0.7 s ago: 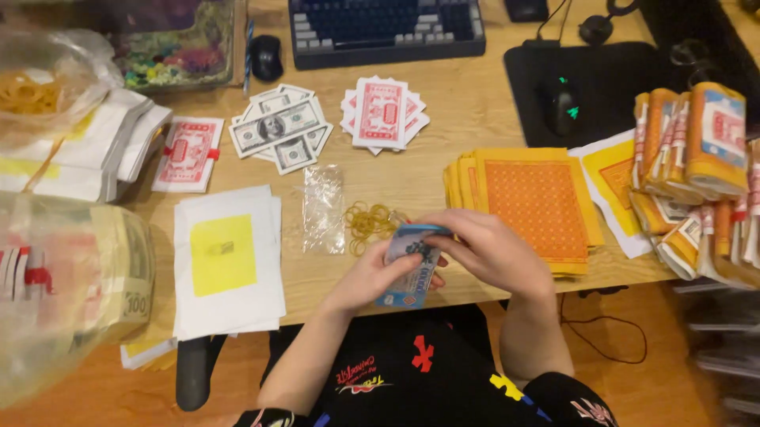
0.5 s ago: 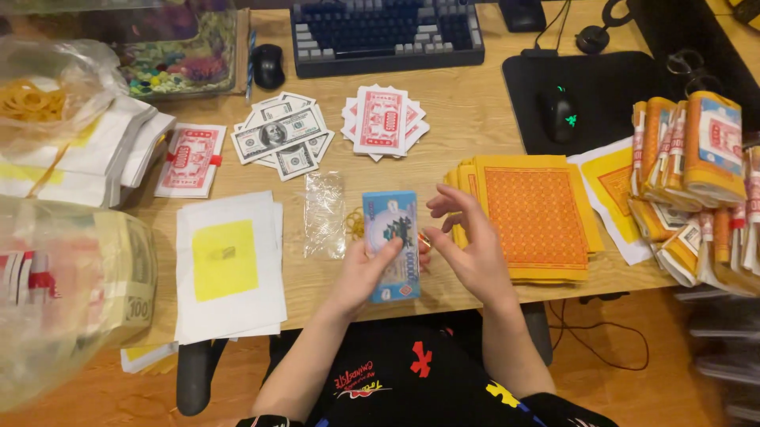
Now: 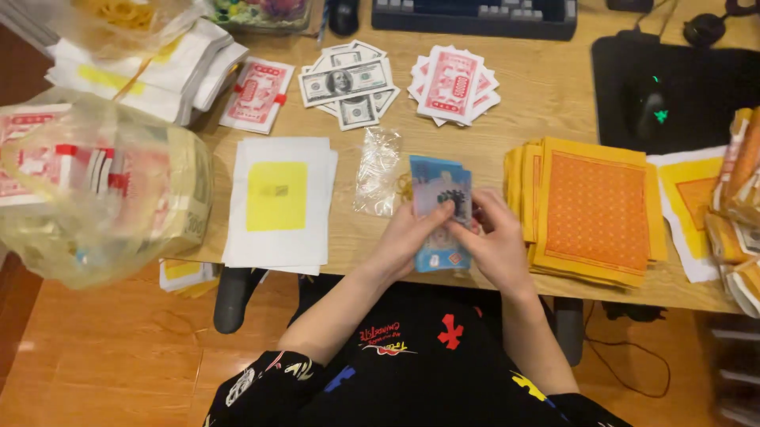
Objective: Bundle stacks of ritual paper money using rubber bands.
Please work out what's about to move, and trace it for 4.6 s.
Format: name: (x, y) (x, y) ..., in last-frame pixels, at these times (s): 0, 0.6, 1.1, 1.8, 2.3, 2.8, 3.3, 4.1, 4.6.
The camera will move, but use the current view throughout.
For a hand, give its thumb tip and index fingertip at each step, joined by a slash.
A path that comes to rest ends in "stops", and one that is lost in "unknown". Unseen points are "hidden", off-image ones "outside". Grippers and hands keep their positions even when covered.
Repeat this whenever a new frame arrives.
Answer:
thick stack of blue ritual banknotes: (438, 213) (417, 201) (424, 204) (417, 208) (428, 210) (438, 214) (440, 217) (442, 220) (430, 207)
thin bunch of blue ritual banknotes: hidden (502, 211) (475, 211) (460, 217) (478, 208) (536, 204) (554, 216) (526, 195) (586, 78)
left hand: (460, 200)/(461, 206) (440, 199)/(434, 189) (451, 204)/(449, 196) (463, 217)/(453, 202) (458, 197)/(456, 192) (468, 220)/(461, 205) (466, 229)/(462, 211) (466, 225)/(462, 208) (445, 199)/(454, 197)
right hand: (441, 222)/(456, 188) (506, 212)/(508, 206) (476, 202)/(481, 195) (460, 210)/(467, 195) (472, 201)/(479, 192) (528, 201)/(522, 185) (532, 215)/(549, 184) (505, 196)/(504, 174) (593, 80)/(587, 79)

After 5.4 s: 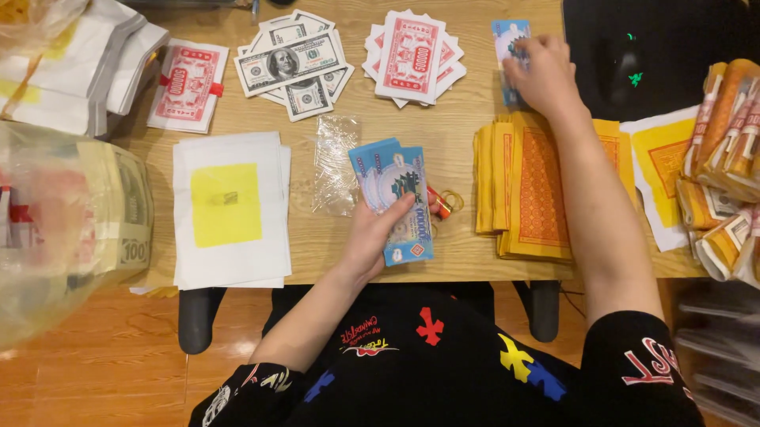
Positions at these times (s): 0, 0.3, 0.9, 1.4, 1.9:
left hand: (415, 199)/(417, 182) (420, 203)/(419, 187) (410, 200)/(404, 186) (406, 201)/(397, 181) (404, 198)/(378, 176)
right hand: (507, 61)/(519, 45) (502, 66)/(517, 44) (403, 222)/(414, 172) (439, 187)/(445, 182) (425, 199)/(443, 188)

